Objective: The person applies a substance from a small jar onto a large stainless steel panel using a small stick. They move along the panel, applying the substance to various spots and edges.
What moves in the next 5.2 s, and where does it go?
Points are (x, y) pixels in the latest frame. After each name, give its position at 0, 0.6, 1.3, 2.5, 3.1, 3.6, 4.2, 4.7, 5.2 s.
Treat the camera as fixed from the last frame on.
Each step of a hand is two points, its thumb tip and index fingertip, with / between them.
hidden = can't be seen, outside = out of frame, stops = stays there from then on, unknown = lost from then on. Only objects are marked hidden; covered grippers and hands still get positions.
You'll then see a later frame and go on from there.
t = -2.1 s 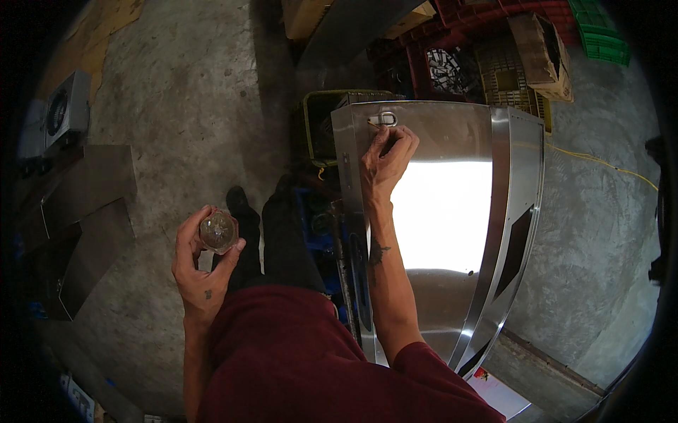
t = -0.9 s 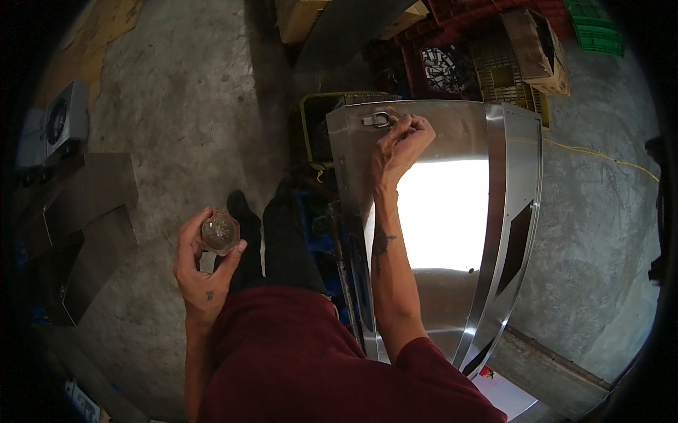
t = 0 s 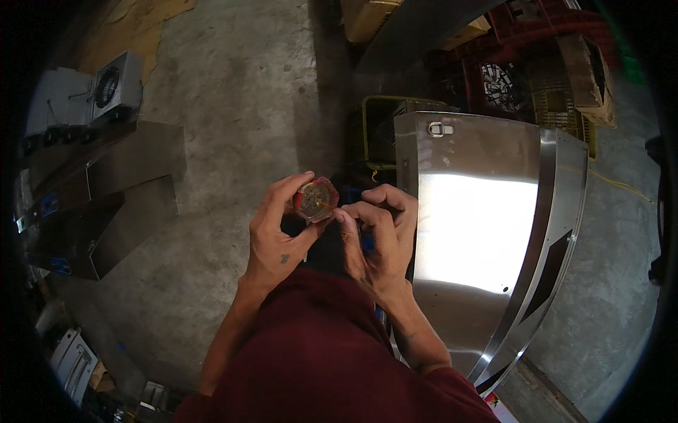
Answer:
small round jar with red label: (316, 199) (307, 198) (300, 199) stops
thin yellow applicator stick: (332, 209) (367, 194) (459, 135) (458, 132) (459, 132) (459, 133) (459, 133) stops
left hand: (323, 219)/(308, 175) (321, 218)/(302, 174) (313, 220)/(295, 177) (312, 217)/(293, 173) unknown
right hand: (338, 216)/(348, 205) (386, 199)/(397, 193) (464, 137)/(469, 140) stops

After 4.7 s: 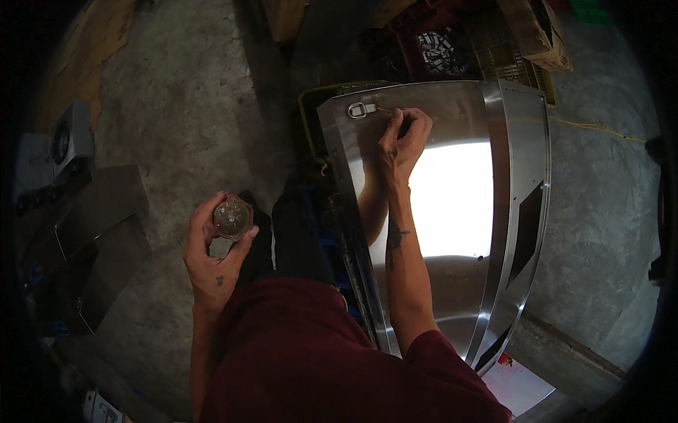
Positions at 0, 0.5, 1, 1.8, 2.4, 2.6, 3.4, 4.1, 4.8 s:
small round jar with red label: (232, 216) (231, 217) (233, 216) (254, 180) (420, 138) (441, 141) (464, 72) (448, 53) (426, 54)
thin yellow applicator stick: (388, 111) (393, 112) (388, 110) (377, 154) (451, 164) (469, 158) (485, 93) (514, 107) (510, 88)
left hand: (249, 231)/(221, 194) (248, 231)/(220, 195) (249, 232)/(221, 195) (272, 200)/(250, 155) (412, 162)/(434, 112) (431, 164)/(455, 117) (456, 89)/(475, 60) (442, 68)/(456, 42) (423, 71)/(433, 42)
right hand: (396, 113)/(402, 115) (397, 114)/(402, 117) (394, 112)/(401, 115) (389, 160)/(390, 158) (449, 175)/(466, 170) (465, 169)/(483, 164) (489, 104)/(495, 106) (522, 115)/(518, 116) (518, 97)/(514, 96)

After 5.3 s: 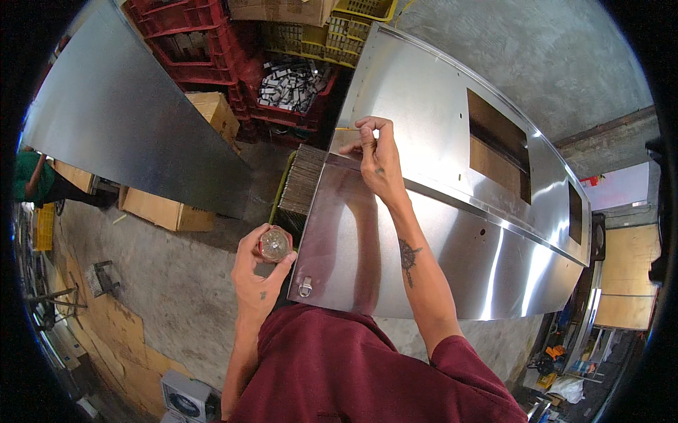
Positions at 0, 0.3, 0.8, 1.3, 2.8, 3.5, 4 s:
small round jar with red label: (274, 244) (275, 244) (269, 248) (277, 246) (280, 248) (282, 248) (295, 232)
thin yellow applicator stick: (351, 128) (358, 108) (349, 118) (359, 137) (356, 141) (357, 140) (343, 182)
left hand: (290, 256)/(267, 228) (289, 256)/(265, 227) (283, 258)/(257, 230) (293, 259)/(269, 230) (296, 261)/(271, 232) (294, 260)/(270, 230) (310, 246)/(287, 213)
right hand: (363, 129)/(362, 128) (372, 113)/(368, 115) (361, 116)/(362, 120) (369, 134)/(374, 135) (365, 137)/(370, 136) (367, 135)/(371, 135) (361, 181)/(364, 176)

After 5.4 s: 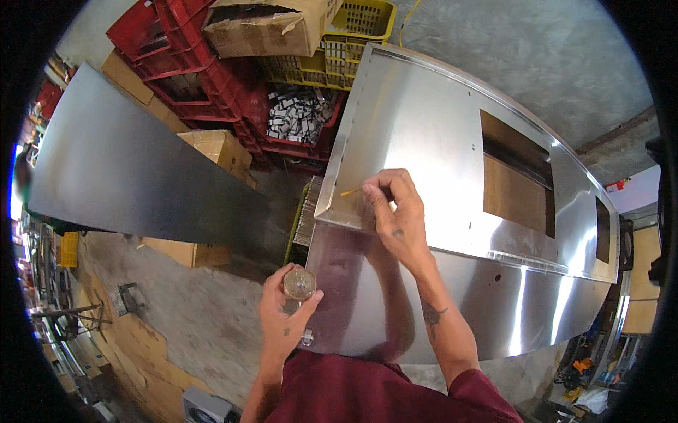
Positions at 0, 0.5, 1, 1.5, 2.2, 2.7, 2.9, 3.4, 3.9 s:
small round jar with red label: (300, 283) (302, 277) (298, 275) (296, 277) (295, 278) (313, 263) (311, 267) (308, 269) (296, 275)
thin yellow applicator stick: (355, 190) (340, 205) (338, 206) (337, 207) (347, 203) (324, 255) (321, 261) (364, 199) (348, 177)
left hand: (318, 296)/(289, 265) (320, 288)/(291, 260) (315, 288)/(286, 260) (313, 287)/(284, 261) (313, 288)/(283, 260) (325, 275)/(302, 244) (327, 279)/(304, 247) (320, 281)/(296, 251) (313, 287)/(284, 257)
right hand: (369, 190)/(370, 186) (347, 206)/(354, 198) (344, 207)/(352, 200) (344, 208)/(351, 200) (356, 206)/(361, 199) (334, 262)/(339, 250) (329, 269)/(334, 257) (379, 198)/(381, 194) (360, 168)/(363, 167)

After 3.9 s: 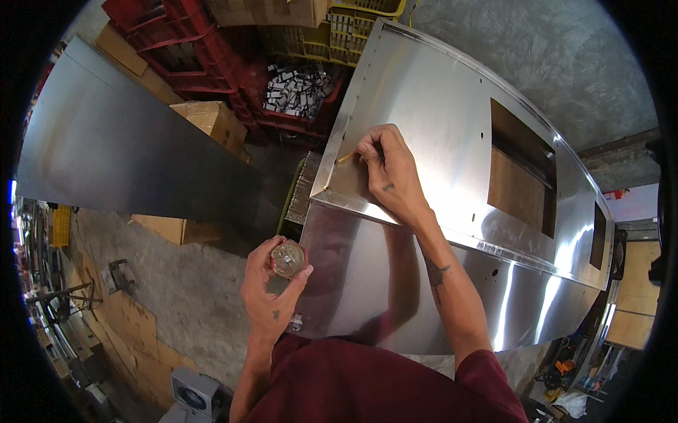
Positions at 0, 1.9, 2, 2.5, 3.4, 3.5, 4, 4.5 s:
small round jar with red label: (287, 258) (286, 267) (286, 268) (287, 263) (300, 268) (299, 267) (290, 267) (285, 267)
thin yellow applicator stick: (350, 155) (347, 161) (347, 161) (356, 152) (310, 268) (320, 258) (364, 124) (356, 131)
left hand: (305, 271)/(275, 239) (306, 279)/(274, 245) (305, 281)/(274, 246) (304, 276)/(274, 241) (317, 279)/(290, 247) (315, 278)/(288, 246) (308, 278)/(279, 247) (301, 279)/(273, 247)
right hand: (363, 147)/(366, 146) (357, 151)/(363, 149) (358, 152)/(363, 150) (368, 145)/(371, 143) (322, 268)/(325, 258) (338, 253)/(342, 245) (374, 117)/(377, 117) (365, 124)/(371, 122)

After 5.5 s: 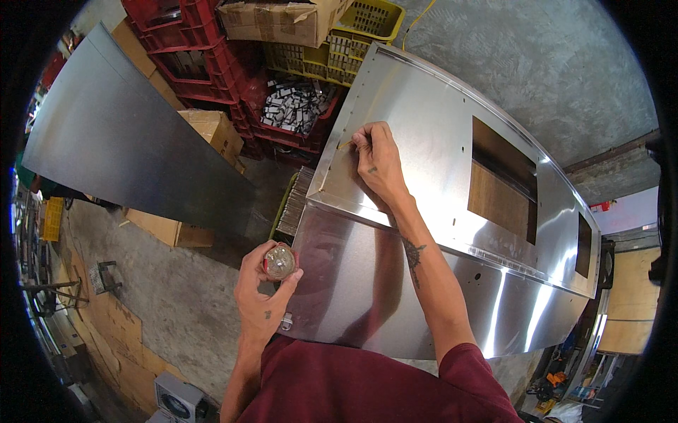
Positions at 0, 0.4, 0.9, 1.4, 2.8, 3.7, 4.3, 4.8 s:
thin yellow applicator stick: (349, 143) (347, 143) (348, 141) (328, 223) (364, 118) (354, 125) stops
right hand: (356, 137)/(362, 136) (356, 137)/(361, 136) (356, 136)/(362, 135) (343, 221)/(348, 215) (369, 113)/(372, 114) (362, 121)/(367, 120) stops

